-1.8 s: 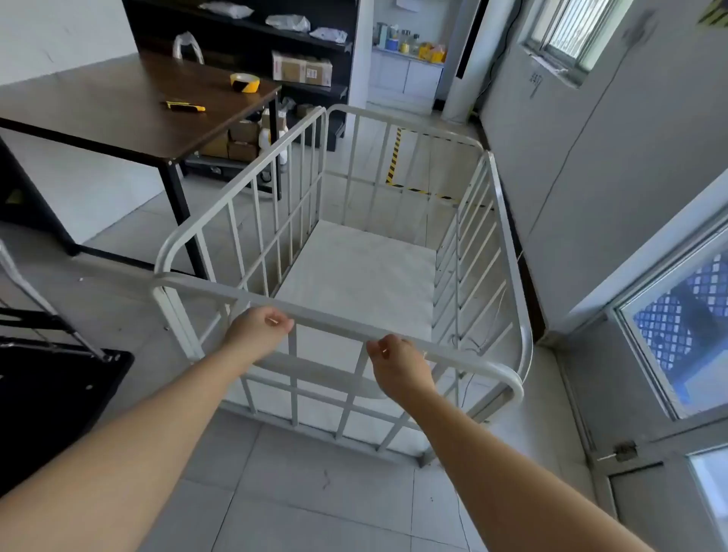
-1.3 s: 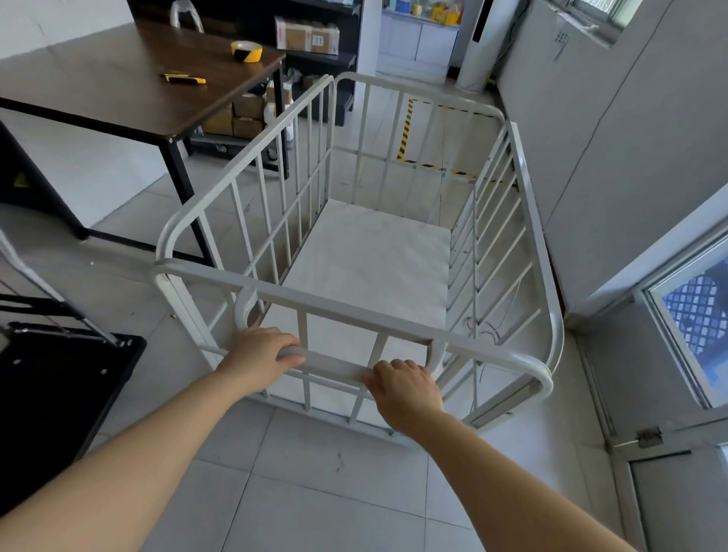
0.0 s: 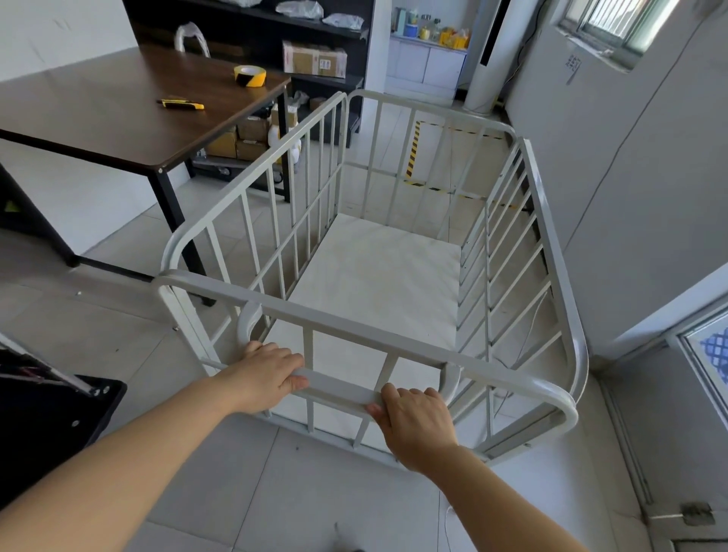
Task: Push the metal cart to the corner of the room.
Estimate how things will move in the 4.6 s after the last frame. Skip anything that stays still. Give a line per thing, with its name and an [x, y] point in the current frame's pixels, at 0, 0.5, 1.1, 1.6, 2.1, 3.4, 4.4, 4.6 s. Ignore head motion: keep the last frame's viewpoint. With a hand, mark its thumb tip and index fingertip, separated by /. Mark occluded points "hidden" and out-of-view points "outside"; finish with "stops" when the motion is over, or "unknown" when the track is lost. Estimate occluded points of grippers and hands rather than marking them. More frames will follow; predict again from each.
white metal cage cart: [381, 290] [394, 231] [389, 186] [376, 149] [384, 128] [393, 89] [399, 80] [405, 77]
left hand: [308, 372]/[296, 375] [325, 308]/[315, 315] [339, 251]/[327, 258] [343, 208]/[335, 216] [347, 177]/[340, 183] [366, 127]/[359, 131] [376, 108]/[369, 111] [380, 104]/[374, 107]
right hand: [376, 405]/[389, 408] [379, 322]/[395, 349] [384, 261]/[397, 283] [381, 211]/[392, 233] [381, 183]/[391, 196] [390, 125]/[397, 138] [397, 105]/[403, 119] [400, 100]/[406, 115]

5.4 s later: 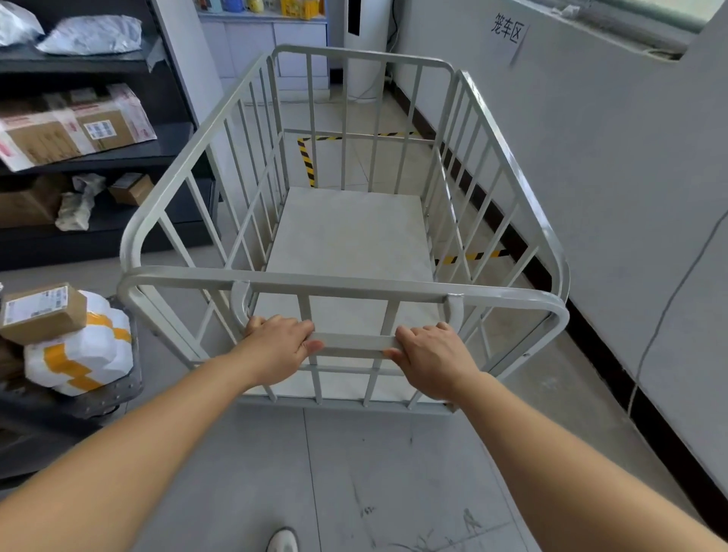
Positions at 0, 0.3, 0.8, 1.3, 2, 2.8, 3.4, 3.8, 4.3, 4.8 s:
white metal cage cart: [353, 250] [330, 215] [315, 177] [324, 140] [338, 106] [350, 75] [369, 63] [385, 60] [394, 57] [400, 47]
left hand: [319, 333]/[302, 344] [316, 299]/[301, 309] [300, 253]/[291, 261] [303, 207]/[294, 216] [321, 158]/[311, 167] [342, 122]/[333, 129] [361, 106]/[354, 113] [379, 100]/[371, 106] [386, 97]/[378, 102] [422, 71]/[415, 75]
right hand: [385, 344]/[403, 346] [372, 305]/[392, 309] [347, 249]/[365, 261] [346, 198]/[360, 212] [356, 149]/[369, 165] [374, 109]/[382, 126] [393, 91]/[399, 109] [408, 92]/[415, 105] [415, 87]/[420, 103] [425, 79]/[425, 87]

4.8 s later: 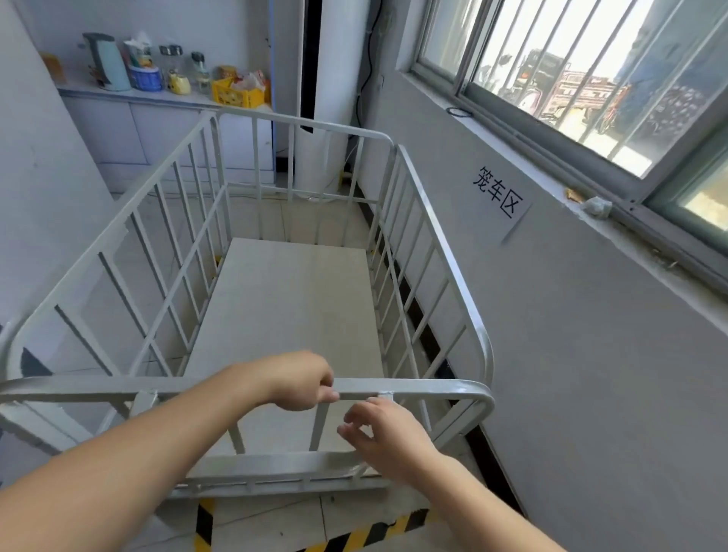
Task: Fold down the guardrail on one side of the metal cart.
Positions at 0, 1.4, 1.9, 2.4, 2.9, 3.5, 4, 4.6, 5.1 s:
white metal cage cart: [290, 324] [397, 302] [416, 304] [415, 311] [402, 332] [399, 338] [396, 337] [396, 334] [388, 325]
left hand: [336, 390]/[319, 399] [481, 375]/[461, 389] [496, 388]/[459, 401] [470, 405]/[438, 412] [455, 427]/[418, 445] [460, 426]/[428, 442] [455, 423]/[427, 438] [456, 419]/[428, 434] [456, 420]/[419, 438]
right hand: [338, 423]/[344, 416] [468, 311]/[462, 299] [472, 328]/[453, 316] [462, 341]/[443, 332] [444, 354]/[429, 344] [446, 357]/[431, 346] [442, 354]/[429, 344] stops

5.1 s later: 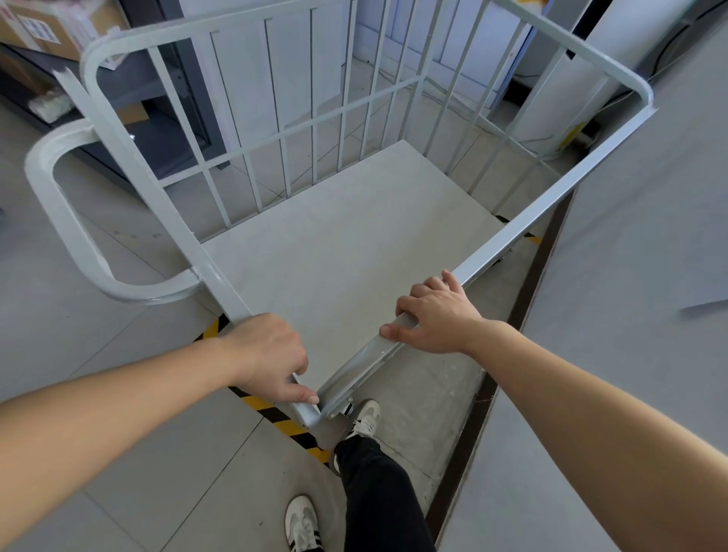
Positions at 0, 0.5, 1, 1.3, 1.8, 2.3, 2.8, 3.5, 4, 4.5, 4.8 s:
white metal cage cart: [347, 248] [351, 251] [351, 261] [351, 259] [359, 252] [363, 262] [357, 264] [356, 261] [366, 246] [354, 229] [301, 214]
left hand: [319, 392]/[275, 368] [326, 387]/[285, 364] [338, 391]/[292, 369] [340, 391]/[300, 372] [339, 396]/[297, 371] [333, 403]/[295, 373] [333, 405]/[297, 377] [337, 395]/[294, 373] [334, 399]/[293, 373] [304, 359]/[275, 331] [219, 286]/[233, 258]
right hand: [380, 324]/[397, 314] [385, 319]/[403, 311] [394, 323]/[411, 315] [396, 325]/[413, 317] [396, 327]/[413, 317] [393, 329]/[410, 319] [394, 328]/[411, 318] [392, 328]/[411, 321] [388, 332]/[412, 322] [340, 318]/[358, 311] [243, 282]/[271, 285]

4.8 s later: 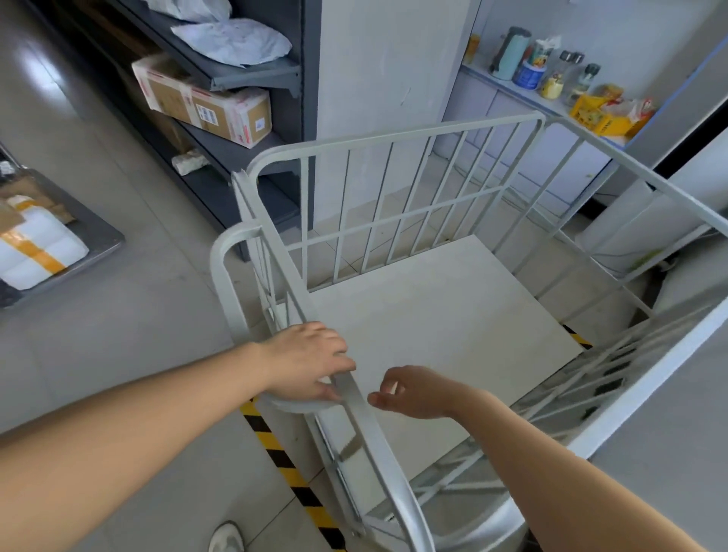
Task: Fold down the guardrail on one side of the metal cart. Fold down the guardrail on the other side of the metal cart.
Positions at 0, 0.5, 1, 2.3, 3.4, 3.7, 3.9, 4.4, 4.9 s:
white metal cage cart: [430, 339] [366, 294] [346, 252] [313, 172] [300, 174] [301, 173] [297, 174] [289, 169] [291, 167]
left hand: [346, 395]/[355, 364] [267, 311]/[288, 284] [249, 239]/[258, 226] [264, 162]/[275, 172] [244, 190]/[263, 196] [245, 189]/[260, 193] [245, 189]/[260, 194] [248, 191]/[258, 189] [246, 190]/[255, 187]
right hand: [367, 395]/[384, 396] [291, 297]/[312, 291] [267, 226]/[284, 226] [245, 174]/[240, 189] [227, 190]/[226, 212] [226, 189]/[225, 209] [228, 189]/[227, 213] [218, 175]/[227, 210] [216, 171]/[227, 210]

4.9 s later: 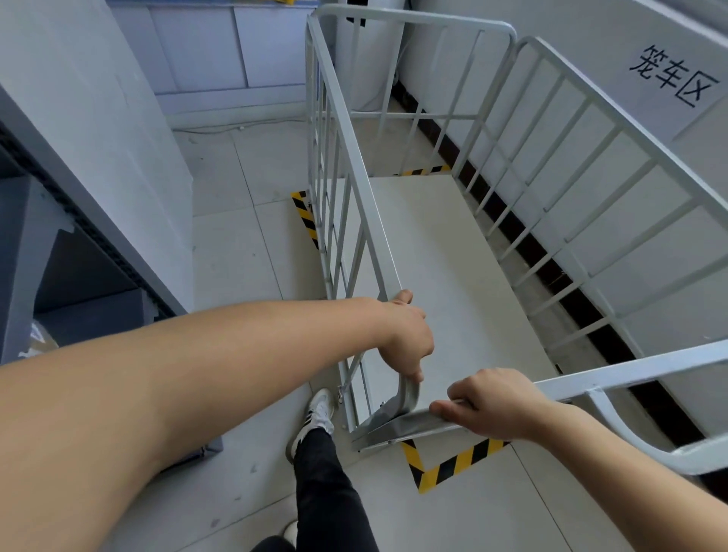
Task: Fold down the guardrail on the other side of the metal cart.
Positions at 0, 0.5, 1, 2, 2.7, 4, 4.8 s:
white metal cage cart: [438, 287] [443, 287] [446, 277] [463, 287] [465, 293] [464, 266] [460, 267]
right hand: [435, 408]/[470, 411] [440, 414]/[477, 414] [429, 400]/[475, 408] [457, 371]/[498, 396] [464, 373]/[497, 400] [470, 375]/[498, 399] [472, 380]/[501, 400]

